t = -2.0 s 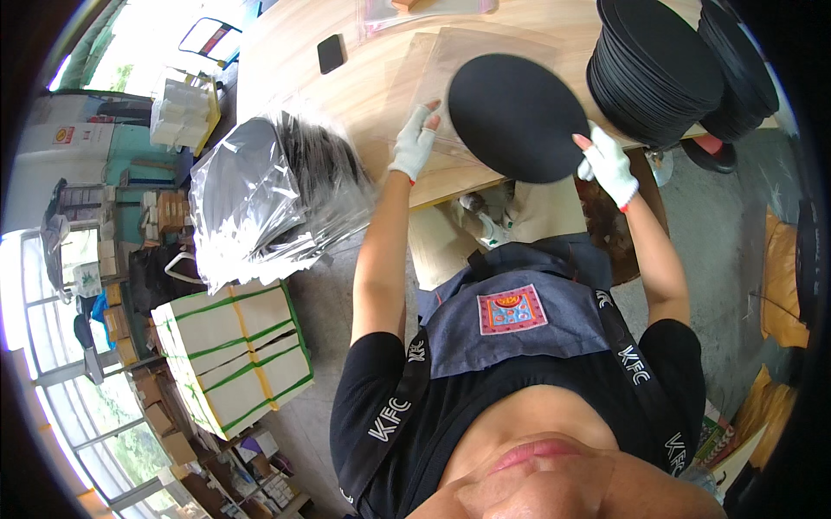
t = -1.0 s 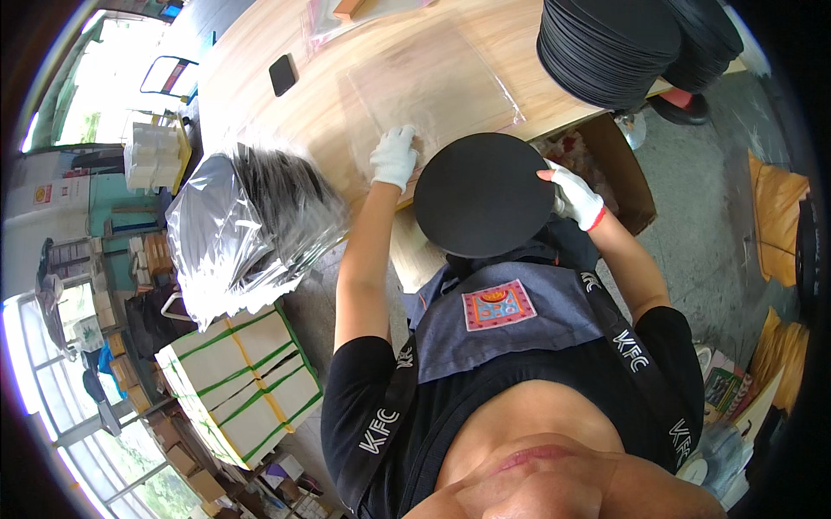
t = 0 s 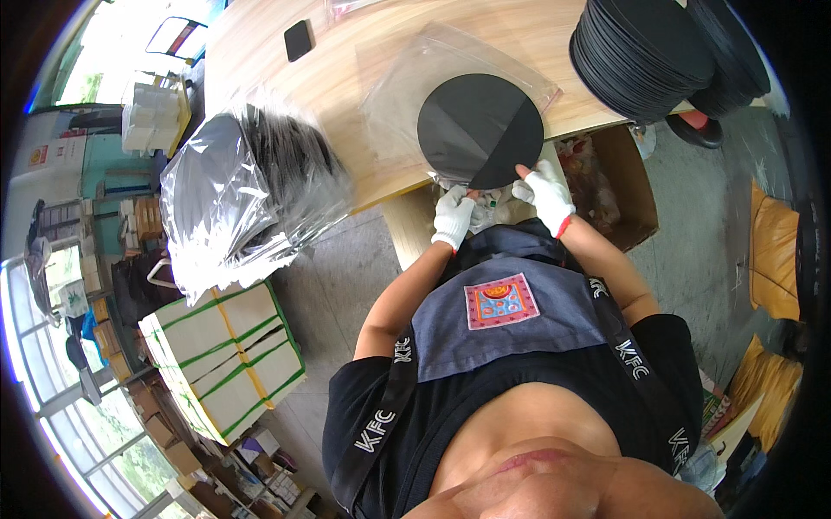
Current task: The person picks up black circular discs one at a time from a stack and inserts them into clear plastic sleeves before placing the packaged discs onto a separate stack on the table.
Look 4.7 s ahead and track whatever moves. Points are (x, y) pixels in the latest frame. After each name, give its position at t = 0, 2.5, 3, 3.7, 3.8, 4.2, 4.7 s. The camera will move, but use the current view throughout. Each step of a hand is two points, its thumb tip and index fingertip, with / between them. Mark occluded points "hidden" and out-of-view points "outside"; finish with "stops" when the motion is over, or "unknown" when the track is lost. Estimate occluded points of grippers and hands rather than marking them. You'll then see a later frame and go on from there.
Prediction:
black circular disc: (480, 131) (428, 116) (441, 143) (418, 132) (415, 115) (196, 193) (227, 176)
clear plastic sleeve: (454, 110) (430, 123) (441, 139) (418, 134) (413, 119) (194, 207) (222, 182)
left hand: (472, 194)/(476, 194) (416, 210)/(422, 200) (395, 203)/(400, 211) (371, 156)/(380, 152) (364, 135)/(370, 135) (158, 281)/(157, 274) (217, 222)/(200, 201)
right hand: (526, 167)/(527, 161) (530, 147)/(510, 133) (508, 144)/(513, 138) (519, 144)/(528, 138) (503, 141)/(506, 165) (280, 155)/(280, 162) (529, 47)/(531, 31)

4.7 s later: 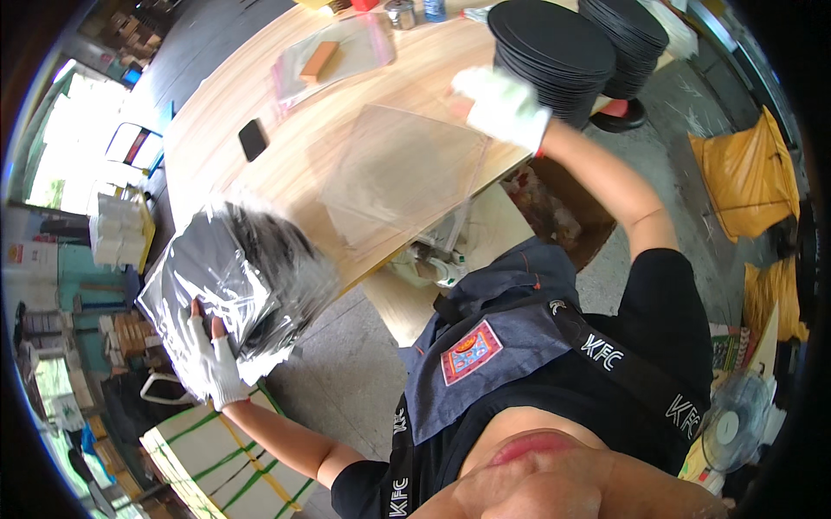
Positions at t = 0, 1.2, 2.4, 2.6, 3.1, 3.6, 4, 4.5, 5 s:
black circular disc: (552, 36) (567, 55) (496, 198) (481, 221) (427, 165) (430, 186) (356, 191) (355, 213) (355, 213)
clear plastic sleeve: (403, 175) (398, 167) (386, 162) (391, 158) (393, 166) (405, 181) (369, 201) (358, 217) (375, 219)
left hand: (213, 321)/(191, 302) (410, 218)/(393, 192) (396, 223)/(387, 210) (386, 224)/(380, 214) (411, 236)/(413, 223) (444, 254)/(448, 252) (420, 272)/(423, 265) (400, 285)/(406, 284) (398, 305)/(401, 303)
right hand: (458, 103)/(456, 88) (628, 85)/(639, 87) (539, 177)/(519, 169) (519, 195)/(502, 188) (468, 190)/(464, 173) (480, 216)/(475, 207) (439, 235)/(424, 236) (409, 279)/(412, 276) (583, 188)/(587, 178)

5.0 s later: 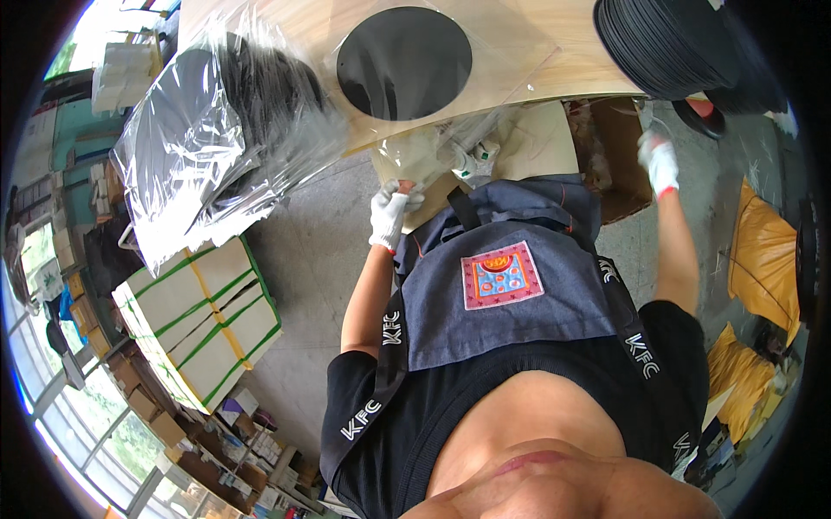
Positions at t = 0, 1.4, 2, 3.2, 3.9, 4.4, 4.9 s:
black circular disc: (404, 64) (404, 64) (417, 91) (122, 166) (182, 122) (174, 131) (174, 131)
clear plastic sleeve: (409, 84) (407, 82) (414, 89) (132, 171) (177, 129) (172, 144) (172, 144)
black circular disc: (683, 26) (683, 26) (683, 26) (683, 26) (684, 14) (685, 6) (681, 23)
left hand: (404, 185)/(408, 184) (405, 182)/(407, 174) (371, 162)/(382, 165) (121, 250)/(117, 239) (172, 185)/(154, 166) (167, 212)/(157, 197) (204, 184)/(150, 170)
right hand: (637, 150)/(645, 143) (510, 119)/(487, 99) (486, 84)/(494, 78) (251, 62)/(262, 82) (650, 1)/outside (689, 39)/(689, 32) (725, 92)/(719, 80)

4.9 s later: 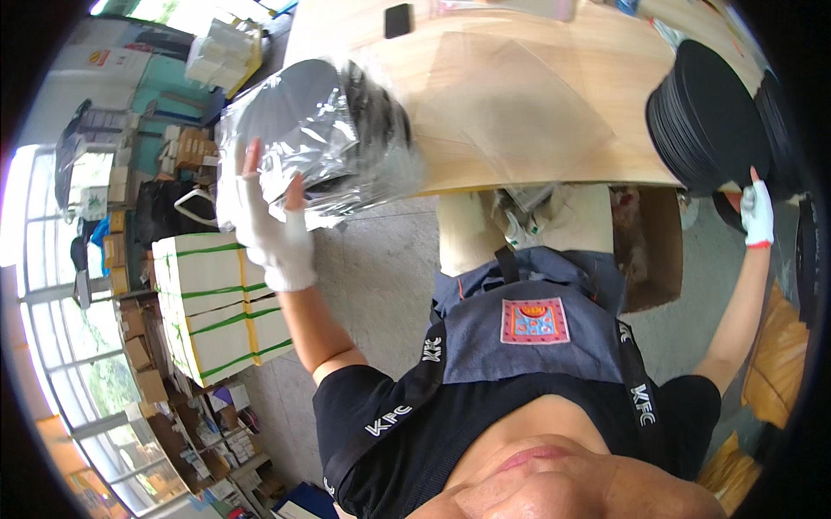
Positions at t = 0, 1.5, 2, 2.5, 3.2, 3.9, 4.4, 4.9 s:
black circular disc: (722, 110) (586, 193) (558, 143) (570, 132) (524, 113) (531, 129) stops
clear plastic sleeve: (513, 104) (518, 95) (515, 102) (536, 109) (519, 126) (513, 141) (515, 149) (523, 145)
left hand: (308, 173)/(269, 144) (492, 160)/(487, 143) (481, 158)/(483, 150) (528, 187)/(528, 182) (497, 219)/(503, 211) (487, 216)/(495, 216) (469, 222)/(471, 224) (482, 214)/(493, 207)
right hand: (754, 177)/(750, 166) (636, 196)/(623, 179) (597, 176)/(593, 161) (582, 191)/(584, 177) (551, 183)/(540, 176) (502, 220)/(505, 215) (679, 237)/(678, 243) (616, 202)/(608, 205)

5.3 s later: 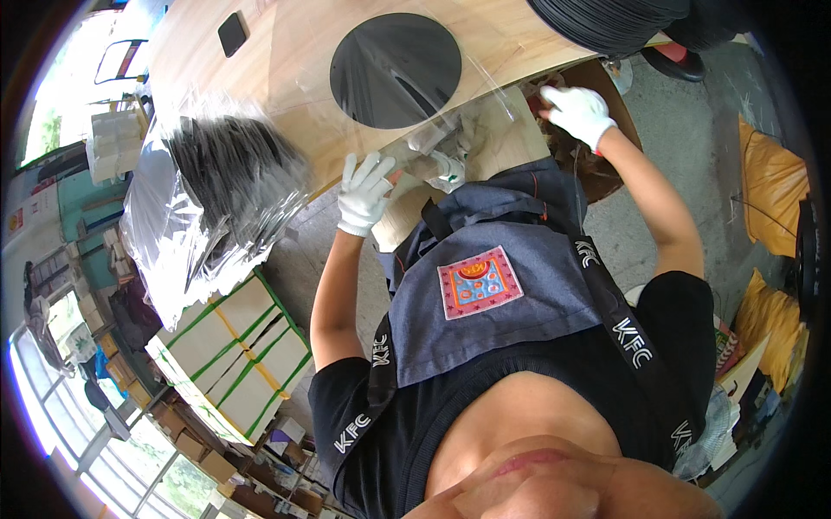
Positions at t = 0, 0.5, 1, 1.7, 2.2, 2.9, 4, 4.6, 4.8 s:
black circular disc: (395, 70) (395, 70) (406, 101) (383, 101) (142, 244) (156, 203) (160, 209) stops
clear plastic sleeve: (406, 87) (401, 97) (409, 99) (390, 100) (139, 271) (148, 217) (157, 223) stops
left hand: (391, 183)/(391, 175) (382, 197)/(378, 195) (361, 175)/(370, 177) (350, 145)/(354, 142) (148, 316)/(142, 314) (167, 251)/(155, 237) (172, 269)/(160, 258) (168, 277)/(137, 280) (317, 210)/(288, 181)
right hand: (552, 118)/(554, 105) (504, 121)/(488, 114) (489, 102)/(497, 97) (490, 108)/(499, 114) (208, 160)/(223, 166) outside outside (664, 20)/outside (712, 48)/(724, 51)

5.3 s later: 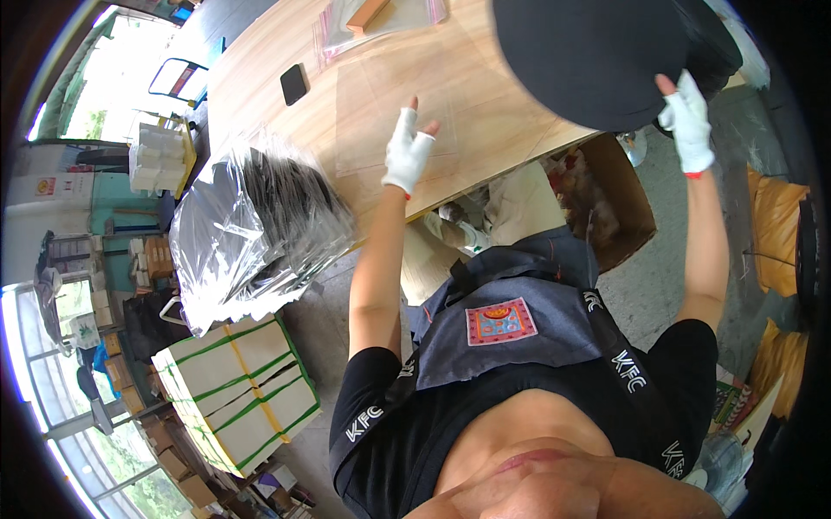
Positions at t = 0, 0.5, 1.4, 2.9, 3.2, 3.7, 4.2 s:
black circular disc: (591, 52) (483, 120) (495, 183) (422, 144) (421, 144) (413, 150) (413, 150)
clear plastic sleeve: (400, 110) (400, 110) (415, 107) (424, 155) (425, 160) (416, 168) (420, 171)
left hand: (436, 131)/(413, 100) (440, 129)/(417, 114) (422, 178)/(417, 165) (451, 238)/(452, 235) (432, 241)/(440, 242) (425, 253)/(429, 246) (406, 261)/(407, 259)
right hand: (663, 80)/(660, 64) (551, 130)/(550, 114) (547, 165)/(533, 151) (468, 224)/(467, 231) (456, 182)/(436, 167) (437, 248)/(439, 243) (642, 193)/(646, 192)

